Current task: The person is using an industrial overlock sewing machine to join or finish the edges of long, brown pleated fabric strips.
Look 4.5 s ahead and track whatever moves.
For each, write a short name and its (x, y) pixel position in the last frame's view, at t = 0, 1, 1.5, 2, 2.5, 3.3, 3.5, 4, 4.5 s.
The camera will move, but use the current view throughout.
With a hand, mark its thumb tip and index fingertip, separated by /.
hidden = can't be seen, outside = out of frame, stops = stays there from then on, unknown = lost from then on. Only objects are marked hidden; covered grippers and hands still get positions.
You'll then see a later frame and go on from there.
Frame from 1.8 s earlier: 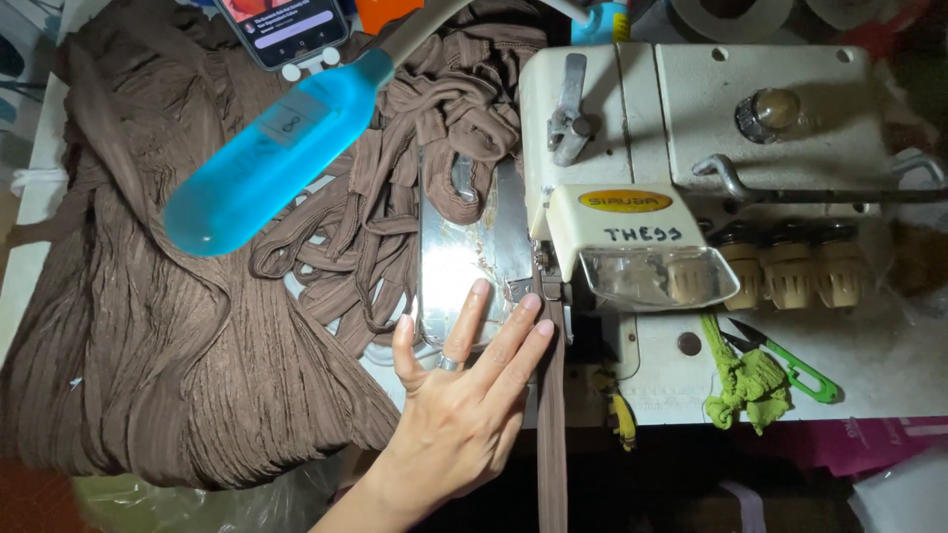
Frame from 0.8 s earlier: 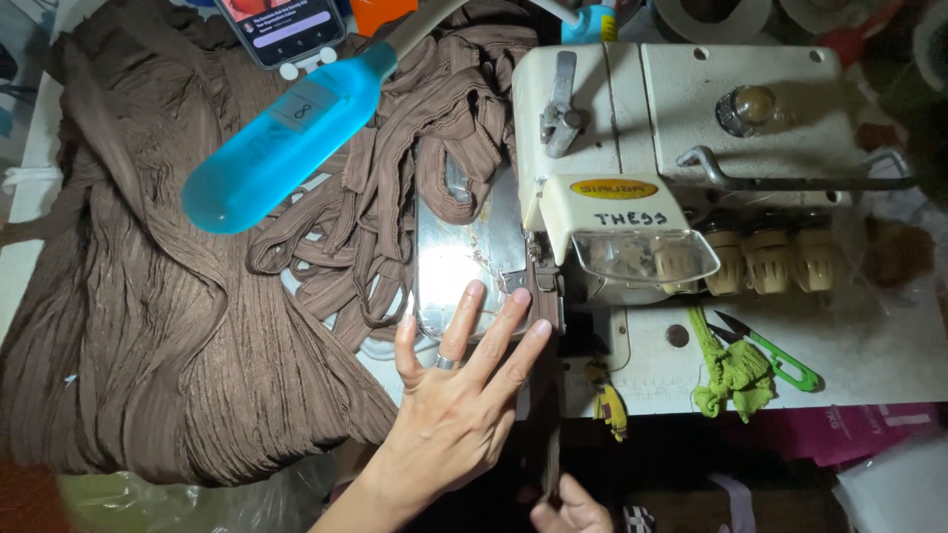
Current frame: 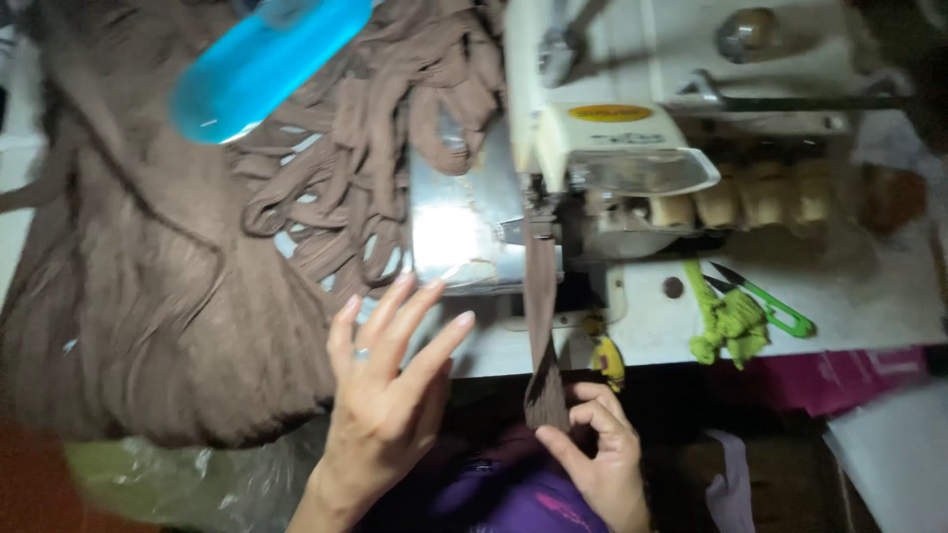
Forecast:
brown pleated fabric strip: (541, 318) (548, 349) (547, 350) (546, 351) (547, 328) (548, 274) (547, 263) (465, 85) (469, 89)
left hand: (438, 358)/(466, 322) (485, 322)/(527, 290) (490, 321)/(539, 292) (488, 335)/(551, 292) (504, 341)/(548, 287) (515, 330)/(542, 274) (494, 323)/(538, 274) (527, 325)/(568, 245) (465, 126)/(460, 60)

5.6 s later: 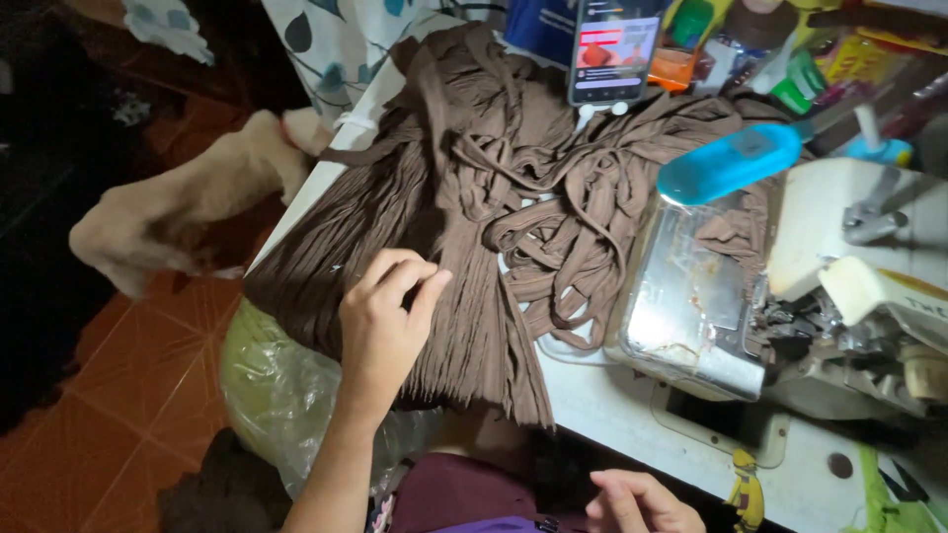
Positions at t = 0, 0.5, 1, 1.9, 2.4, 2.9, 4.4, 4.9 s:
brown pleated fabric strip: (444, 274) (543, 420) (559, 440) (698, 426) (746, 448) (736, 451) (748, 401) (750, 402)
left hand: (444, 273)/(434, 279) (524, 350)/(540, 325) (601, 442)/(624, 443) (706, 313)/(717, 287) (658, 377)/(678, 333) (665, 341)/(670, 337) (701, 413)/(759, 369) (724, 424)/(763, 372)
right hand: (605, 479)/(590, 478) (589, 496)/(587, 497) outside/(652, 453) outside/(733, 484) outside outside unknown

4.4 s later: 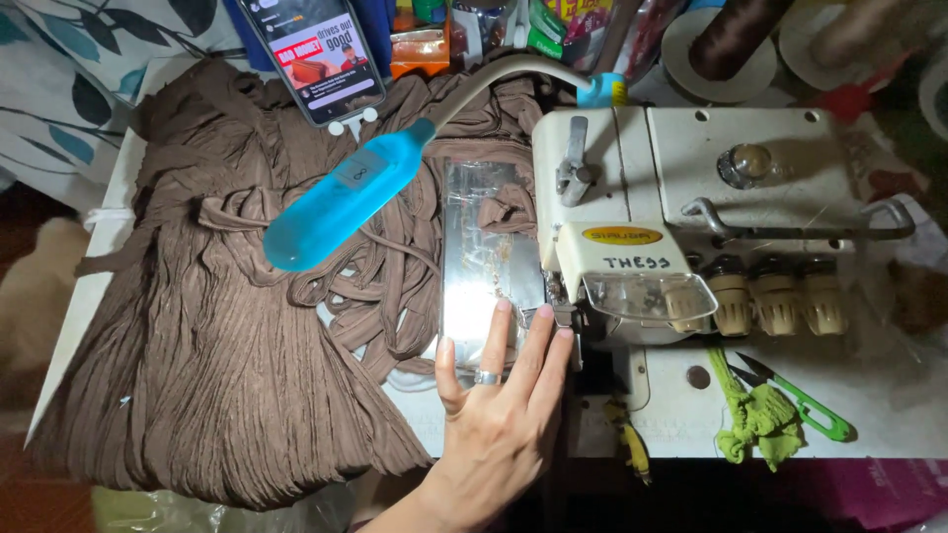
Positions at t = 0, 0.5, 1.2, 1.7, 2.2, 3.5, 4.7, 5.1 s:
brown pleated fabric strip: (563, 370) (561, 373) (543, 382) (545, 368) (555, 381) (560, 386) hidden (563, 448)
left hand: (529, 399)/(562, 336) (547, 404)/(563, 339) (505, 492)/(506, 436) (470, 506)/(486, 489) (522, 517)/(524, 479) outside/(496, 510) (478, 426)/(505, 401) (503, 381)/(552, 353)

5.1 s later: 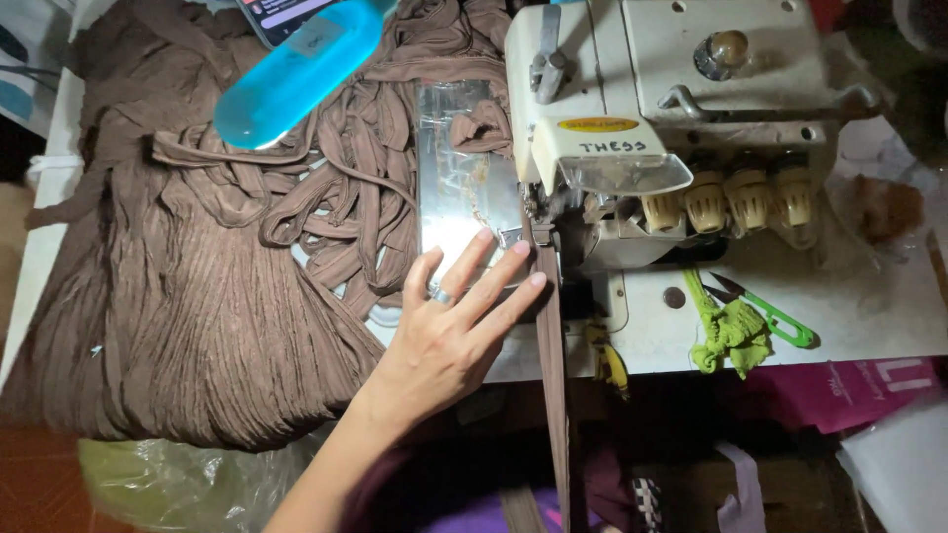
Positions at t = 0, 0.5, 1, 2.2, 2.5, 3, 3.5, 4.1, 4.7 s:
brown pleated fabric strip: (552, 370) (546, 367) (548, 356) (545, 347) (544, 352) (547, 348) (548, 315) (549, 274) (459, 170)
left hand: (491, 312)/(539, 279) (491, 320)/(540, 282) (493, 329)/(539, 290) (496, 335)/(542, 287) (496, 336)/(542, 292) (493, 339)/(547, 296) (524, 355)/(548, 296) (501, 331)/(537, 293) (554, 319)/(563, 243)

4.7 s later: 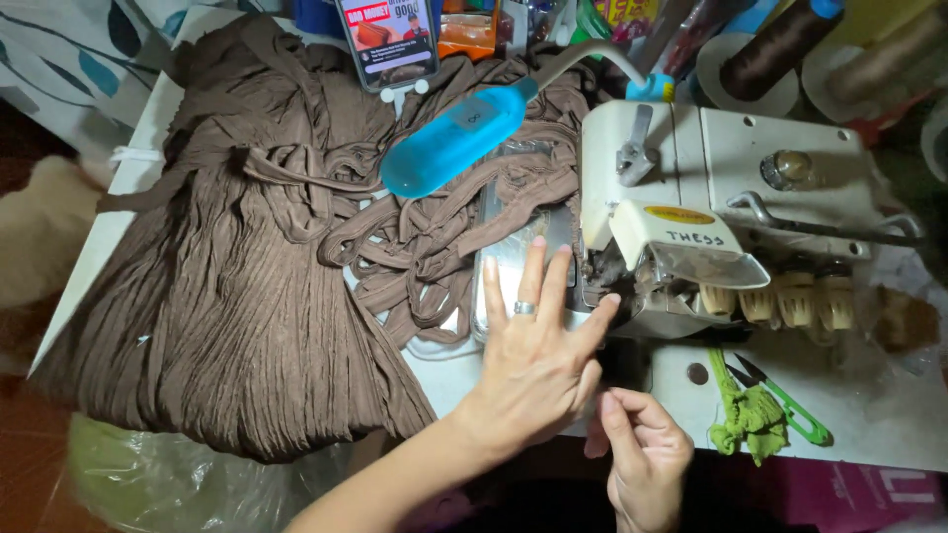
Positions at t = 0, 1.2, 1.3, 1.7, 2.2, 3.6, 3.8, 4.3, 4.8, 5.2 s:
brown pleated fabric strip: (511, 215) (441, 201) (435, 207) stops
brown pleated fabric strip: hidden hidden hidden hidden (215, 331) (560, 514) (524, 488) (527, 484) (519, 466) (534, 399)
left hand: (592, 367)/(613, 297) (395, 211)/(360, 135) (361, 219)/(342, 172) (304, 393)/(258, 375) (219, 331)/(201, 339) (555, 532)/(549, 497) (538, 469)/(505, 465) (513, 464)/(495, 463) (502, 430)/(485, 424) (495, 367)/(502, 343)
right hand: (609, 399)/(602, 396) (572, 428)/(567, 423) (573, 436)/(568, 434) (521, 457)/(513, 457) (476, 459)/(469, 464) (539, 486)/(521, 466) (538, 485)/(519, 483) (544, 482)/(545, 504) (544, 450)/(540, 461) (564, 421)/(565, 400)

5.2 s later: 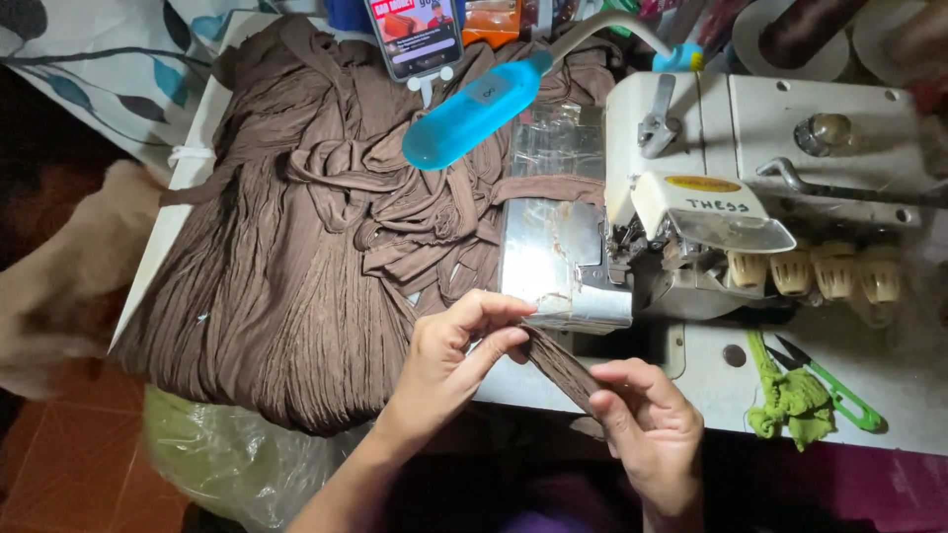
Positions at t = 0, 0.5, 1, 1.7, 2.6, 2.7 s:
brown pleated fabric strip: (563, 370) (557, 376) (552, 426) (592, 364) (633, 400) (633, 402)
left hand: (524, 337)/(531, 314) (535, 353)/(551, 339) (538, 374)/(540, 382) (594, 287)/(598, 277) (534, 310)/(541, 310) (526, 300)/(549, 298)
right hand: (594, 393)/(595, 374) (577, 403)/(583, 406) (575, 434)/(581, 412) (600, 437)/(584, 431) (730, 493)/(729, 460) (720, 491)/(716, 455)

